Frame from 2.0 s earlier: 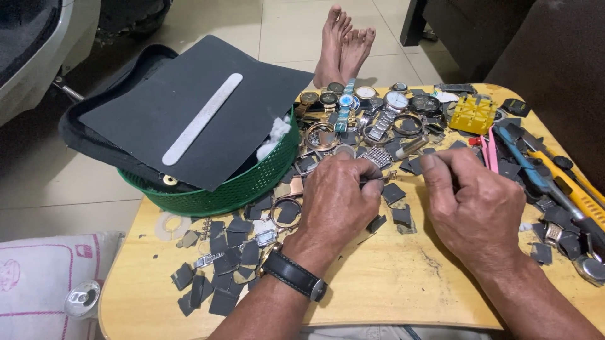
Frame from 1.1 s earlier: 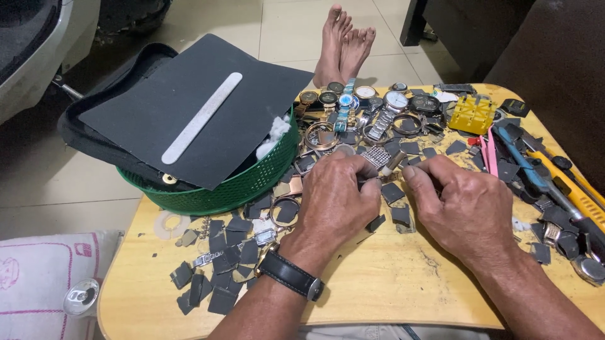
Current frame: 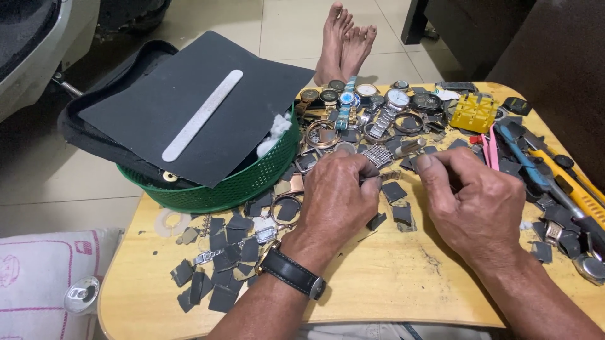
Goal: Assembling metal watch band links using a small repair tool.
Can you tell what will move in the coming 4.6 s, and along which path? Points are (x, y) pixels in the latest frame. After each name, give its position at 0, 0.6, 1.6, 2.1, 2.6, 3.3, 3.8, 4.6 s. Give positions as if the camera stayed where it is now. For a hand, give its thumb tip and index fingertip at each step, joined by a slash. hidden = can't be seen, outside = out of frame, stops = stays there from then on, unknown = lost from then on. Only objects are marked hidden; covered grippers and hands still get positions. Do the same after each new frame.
small watchmaker's hammer: (412, 149) (416, 152) (417, 167) (432, 157) hidden hidden hidden hidden
metal link watch band: (388, 175) (389, 176) (384, 167) (377, 166) (386, 166) (388, 164) (392, 163) (401, 162)
left hand: (369, 182)/(370, 186) (371, 183)/(373, 186) (384, 172)/(387, 163) (390, 169)/(388, 162) (382, 174)/(378, 148) (390, 174)/(391, 167) (389, 173)/(393, 162) (384, 163)/(391, 171)
right hand: (428, 160)/(428, 168) (427, 164)/(430, 176) (419, 175)/(417, 149) (426, 159)/(438, 155) (410, 171)/(403, 146) (406, 176)/(405, 162) (409, 174)/(407, 161) (421, 157)/(417, 151)

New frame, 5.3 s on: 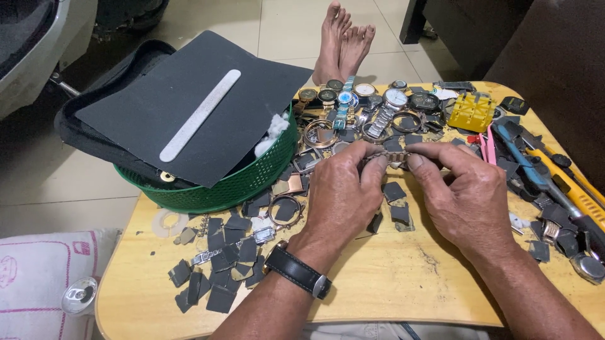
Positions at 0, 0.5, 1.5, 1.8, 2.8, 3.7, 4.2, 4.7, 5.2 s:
metal link watch band: (392, 158) (392, 155) (390, 161) (390, 161) (392, 163) (441, 147) (468, 138) hidden hidden
left hand: (381, 162)/(383, 163) (377, 166)/(384, 158) (384, 167)/(388, 168) (383, 167)/(386, 169) (382, 168)/(385, 171) (375, 171)/(366, 149) (371, 154)/(363, 157) (378, 172)/(362, 157) (376, 164)/(360, 144)
right hand: (418, 163)/(412, 153) (419, 164)/(412, 149) (417, 171)/(403, 157) (416, 174)/(401, 159) (415, 176)/(394, 159) (456, 144)/(459, 142) (427, 172)/(437, 174) (470, 138)/(472, 129) (485, 114)/(489, 121)

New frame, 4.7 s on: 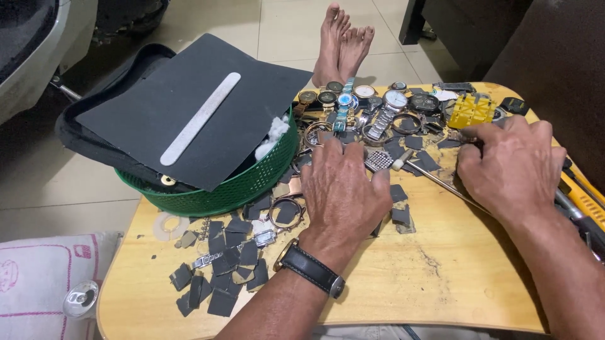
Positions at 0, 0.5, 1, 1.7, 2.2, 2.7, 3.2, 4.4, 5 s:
short metal band link piece: hidden hidden (392, 156) (342, 137) (338, 135) (338, 135) (338, 141) (378, 155) (378, 159)
left hand: (378, 173)/(362, 158) (375, 166)/(360, 146) (391, 164)/(391, 151) (348, 142)/(349, 132) (338, 147)/(331, 122) (338, 145)/(333, 117) (338, 147)/(343, 122) (375, 168)/(378, 124) (377, 174)/(367, 136)
right hand: (470, 139)/(472, 130) (484, 115)/(488, 122) (403, 169)/(399, 150) (361, 141)/(356, 136) (361, 148)/(356, 144) (362, 150)/(358, 145) (381, 164)/(373, 162) (391, 142)/(393, 129) (390, 152)/(402, 128)

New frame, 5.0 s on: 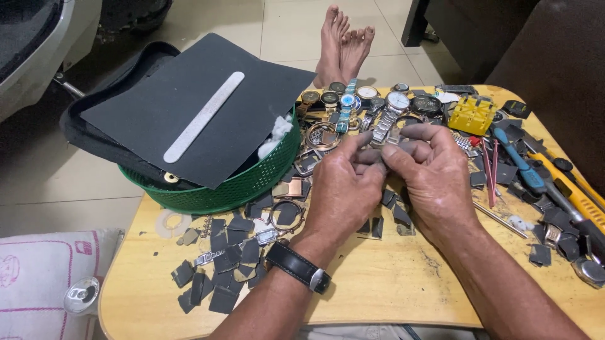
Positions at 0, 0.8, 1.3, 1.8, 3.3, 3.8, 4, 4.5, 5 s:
short metal band link piece: (380, 159) (390, 161) (386, 143) (388, 156) (387, 153) (394, 159) (389, 157) (396, 165) (399, 169)
small dark sandpaper scrap: (389, 156) (399, 150) (385, 157) (394, 149) (389, 152) (397, 146) (389, 154) (395, 151) (397, 151)
left hand: (379, 173)/(369, 135) (382, 173)/(380, 144) (371, 164)/(371, 138) (379, 169)/(375, 136) (380, 163)/(372, 130) (382, 166)/(376, 131) (378, 166)/(371, 132) (384, 171)/(377, 133) (387, 176)/(381, 136)
right hand: (392, 151)/(405, 127) (408, 135)/(420, 128) (385, 145)/(398, 130) (398, 137)/(410, 130) (392, 141)/(408, 129) (406, 132)/(416, 125) (398, 141)/(411, 130) (400, 135)/(413, 127) (410, 133)/(425, 126)

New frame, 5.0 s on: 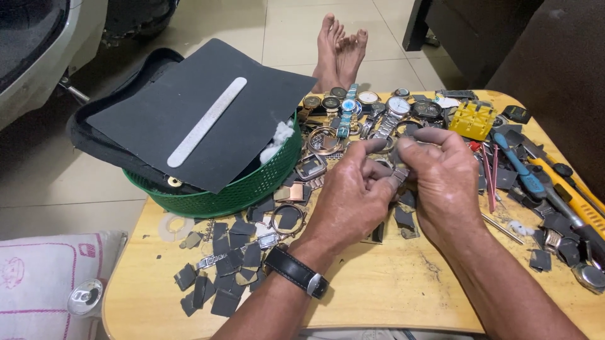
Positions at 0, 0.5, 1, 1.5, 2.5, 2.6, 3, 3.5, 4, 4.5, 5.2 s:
short metal band link piece: (399, 175) (391, 170) (379, 161) (374, 160) (387, 158) (385, 160) (342, 141) (375, 148) (379, 150) (389, 158) (389, 163)
small dark sandpaper scrap: (397, 157) (392, 161) (387, 166) (390, 171) (401, 172) (398, 169) hidden hidden hidden hidden hidden
small dark sandpaper scrap: hidden hidden (405, 227) (405, 227) (405, 227) (405, 227) (379, 215) (390, 161) (385, 163) (391, 147) (393, 150)
left hand: (387, 182)/(380, 142) (383, 182)/(380, 142) (374, 173)/(371, 127) (368, 170)/(365, 119) (384, 165)/(382, 177) (385, 166)/(385, 174) (344, 148)/(347, 142) (373, 159)/(377, 148) (375, 161)/(381, 155) (382, 168)/(387, 170) (376, 171)/(390, 170)
right hand: (410, 139)/(425, 132) (393, 142)/(410, 129) (389, 143)/(398, 135) (393, 144)/(396, 136) (398, 152)/(401, 127) (397, 152)/(401, 129) (376, 199)/(379, 172) (403, 147)/(407, 128) (388, 153)/(389, 138) (398, 146)/(402, 133) (405, 140)/(418, 132)

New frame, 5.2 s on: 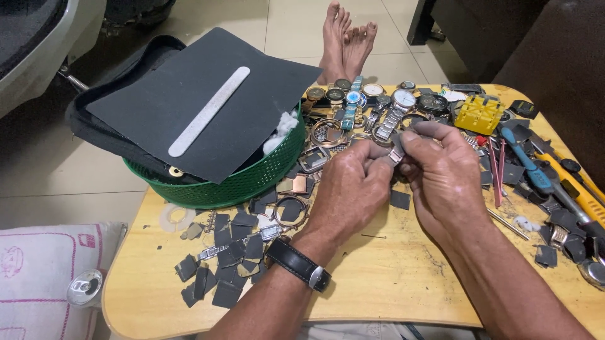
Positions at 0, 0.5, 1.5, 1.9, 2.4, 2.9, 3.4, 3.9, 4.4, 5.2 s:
short metal band link piece: (394, 157) (394, 156) (375, 143) (375, 143) (376, 143) (385, 148) (376, 144) (382, 147) (390, 143) (395, 164)
small dark sandpaper scrap: (398, 144) (401, 145) (394, 188) hidden hidden hidden hidden hidden hidden hidden
dark sandpaper square: (400, 199) (400, 199) (399, 199) (396, 189) (401, 184) (403, 162) (396, 171) (405, 151) (386, 156) (394, 148)
left hand: (380, 165)/(395, 164) (382, 167)/(393, 166) (372, 150)/(377, 150) (372, 151)/(376, 150) (372, 151)/(377, 150) (379, 154)/(384, 154) (368, 154)/(375, 143) (377, 155)/(385, 147) (380, 161)/(389, 143) (378, 172)/(389, 141)
right hand: (410, 134)/(424, 126) (412, 134)/(424, 128) (399, 209)/(411, 206) (405, 176)/(414, 185) (401, 201)/(415, 199) (412, 141)/(413, 135) (400, 178)/(404, 166) (418, 132)/(417, 121) (388, 153)/(397, 132) (401, 129)/(411, 130)

